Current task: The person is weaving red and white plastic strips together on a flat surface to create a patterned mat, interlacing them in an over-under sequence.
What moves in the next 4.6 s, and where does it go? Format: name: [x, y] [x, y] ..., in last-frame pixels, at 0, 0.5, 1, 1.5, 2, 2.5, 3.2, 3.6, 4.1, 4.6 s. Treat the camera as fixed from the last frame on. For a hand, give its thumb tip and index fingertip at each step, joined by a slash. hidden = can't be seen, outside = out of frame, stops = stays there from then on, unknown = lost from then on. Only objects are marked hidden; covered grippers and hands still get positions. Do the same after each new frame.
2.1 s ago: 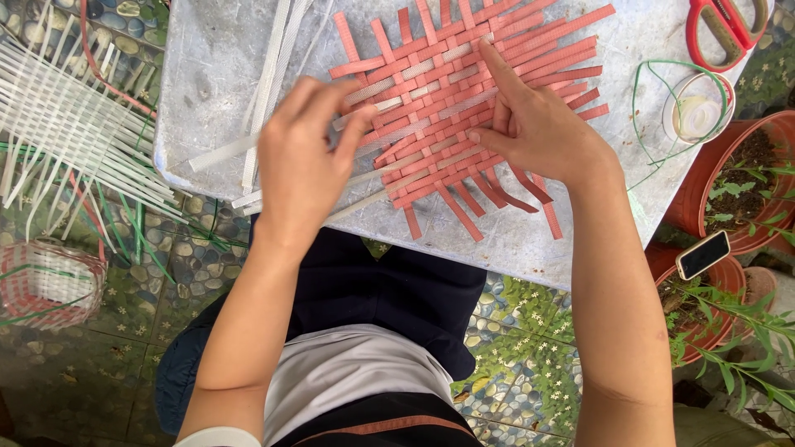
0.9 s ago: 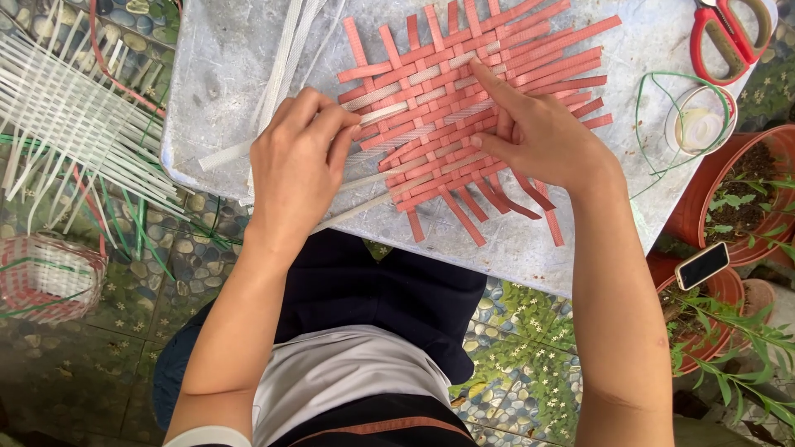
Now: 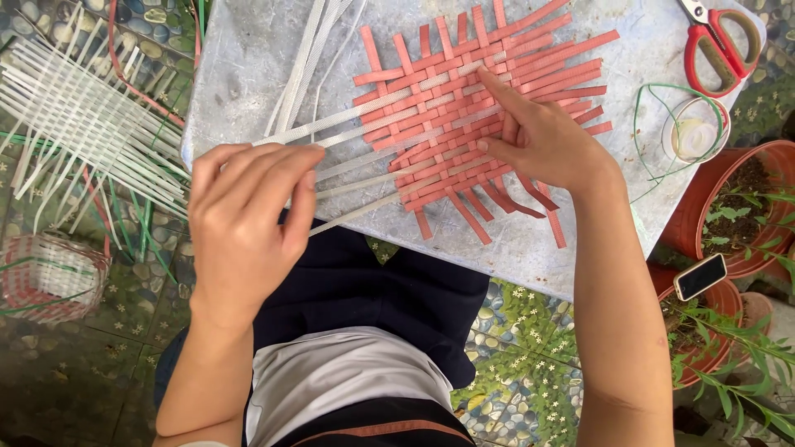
long white plastic strip: [297, 68] [297, 68] [297, 68] [301, 68] [298, 70] [296, 70] [295, 72] [269, 69] [267, 72] [303, 36]
long white plastic strip: [307, 75] [307, 75] [349, 68] [349, 70] [349, 68] [347, 70] [324, 68] [286, 74] [273, 86] [321, 36]
left hand: [302, 162]/[320, 157] [306, 175]/[304, 159] [322, 185]/[311, 155] [349, 199]/[314, 151] [368, 225]/[319, 169] [339, 198]/[308, 159] [342, 173]/[311, 126] [343, 181]/[285, 110] [199, 38]/[200, 31] [301, 78]/[291, 22]

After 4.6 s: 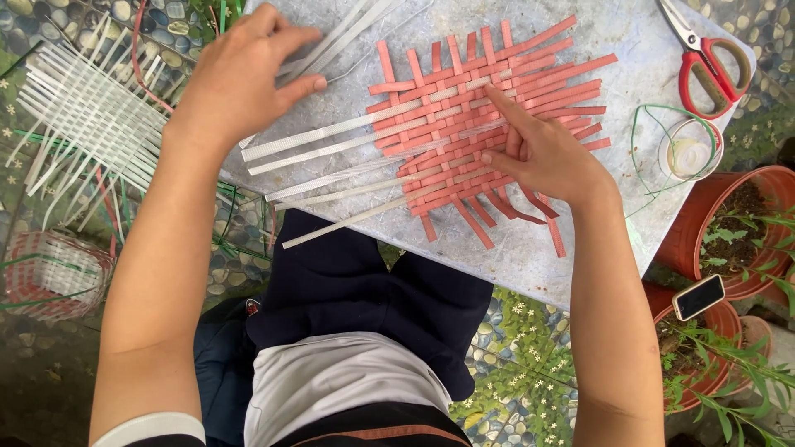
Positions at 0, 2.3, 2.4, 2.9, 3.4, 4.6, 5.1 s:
long white plastic strip: [342, 43] [328, 55] stops
thin white plastic sliver: [354, 66] [389, 44] stops
left hand: [321, 82]/[314, 31] [292, 183]/[400, 120] [287, 177]/[392, 113] [283, 166]/[415, 132] [290, 166]/[414, 127] [319, 146]/[322, 197] [324, 145]/[332, 195]
right hand: [484, 159]/[486, 88] [635, 435]/[700, 351] [645, 381]/[688, 220] [680, 220]/[644, 102] [692, 250]/[663, 118] [637, 176]/[602, 204] [621, 187]/[589, 227]

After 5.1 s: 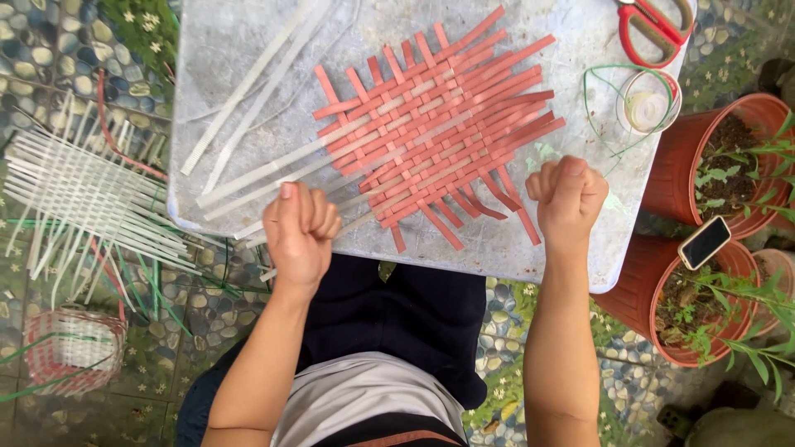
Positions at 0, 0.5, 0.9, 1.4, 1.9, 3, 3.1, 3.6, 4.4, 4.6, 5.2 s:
left hand: [283, 185]/[301, 231] [364, 177]/[379, 202] [333, 172]/[363, 180] [327, 178]/[359, 157] [355, 180]/[355, 148] [360, 185]/[355, 154] [360, 185]/[355, 153] [362, 180]/[362, 155] [367, 183]/[369, 160] [366, 182]/[370, 159] [356, 182]/[355, 163]
right hand: [582, 161]/[564, 205] [554, 157]/[539, 194] [531, 161]/[526, 181] [544, 162]/[536, 151] [545, 170]/[545, 138] [532, 168]/[539, 140] [533, 168]/[538, 140] [534, 165]/[536, 144] [532, 169]/[528, 147] [532, 169]/[529, 147] [536, 166]/[536, 146]

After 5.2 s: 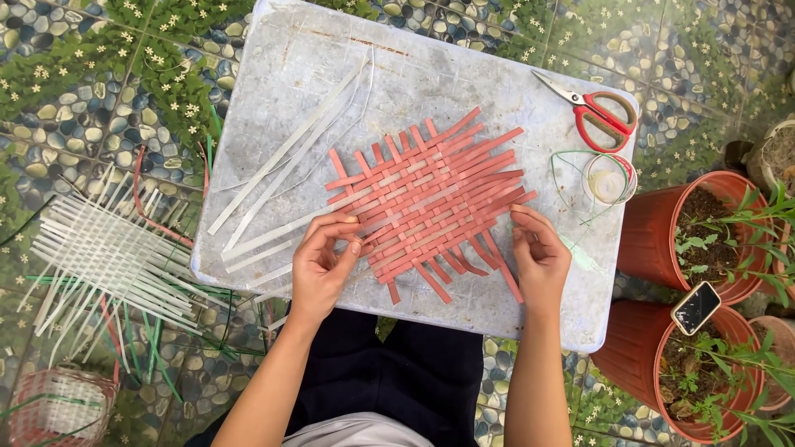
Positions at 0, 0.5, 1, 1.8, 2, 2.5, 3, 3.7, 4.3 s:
left hand: [357, 244]/[358, 228] [358, 246]/[358, 231] [361, 248]/[358, 230] [360, 247]/[359, 234] [360, 246]/[360, 233] [360, 245]/[358, 230] [359, 245]/[358, 225] [360, 247]/[321, 192] [359, 248]/[345, 205]
right hand: [514, 232]/[512, 216] [516, 232]/[515, 217] [518, 231]/[518, 216] [519, 229]/[518, 217] [520, 229]/[518, 216] [519, 230]/[519, 218] [519, 229]/[519, 215] [524, 229]/[549, 197] [527, 229]/[520, 214]

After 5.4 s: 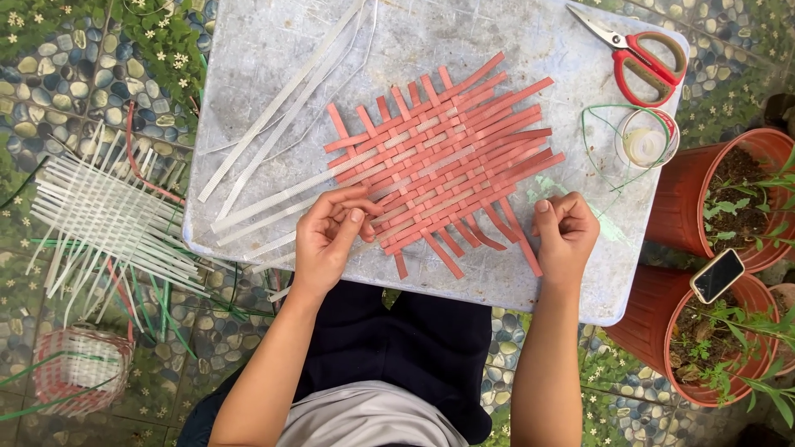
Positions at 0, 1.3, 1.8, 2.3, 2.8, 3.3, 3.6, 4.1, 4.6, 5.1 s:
left hand: [359, 210]/[365, 188] [394, 244]/[403, 232] [402, 257]/[396, 228] [406, 260]/[393, 221] [409, 258]/[385, 221] [410, 249]/[391, 217] [417, 244]/[396, 211] [415, 248]/[397, 214] [415, 252]/[396, 213] [415, 257]/[399, 216]
right hand: [541, 197]/[550, 228] [526, 201]/[512, 199] [521, 202]/[508, 199] [456, 267]/[447, 227] [439, 231]/[427, 174] [435, 230]/[414, 166] [430, 227]/[411, 168] [432, 239]/[398, 177] [432, 245]/[394, 176] [435, 247]/[403, 178]

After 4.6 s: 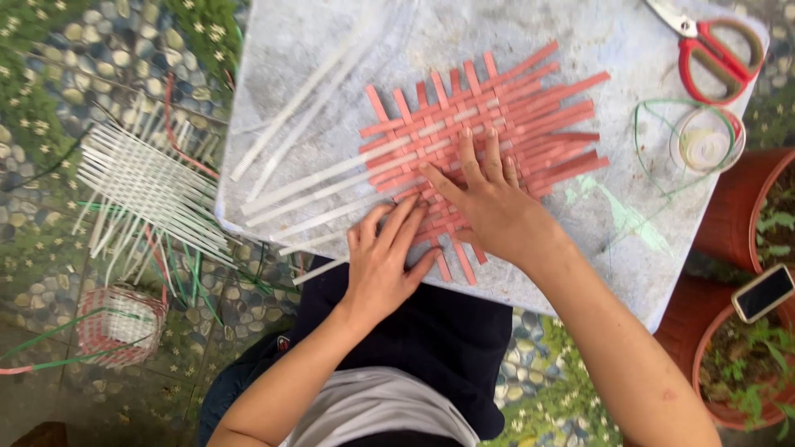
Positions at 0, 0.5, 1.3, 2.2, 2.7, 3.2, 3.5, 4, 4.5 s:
right hand: [457, 238]/[424, 165] [461, 242]/[432, 168] [462, 242]/[443, 161] [463, 241]/[443, 161] [463, 241]/[444, 161] [462, 242]/[444, 159] [463, 242]/[444, 158] [461, 240]/[444, 152] [462, 240]/[448, 150]

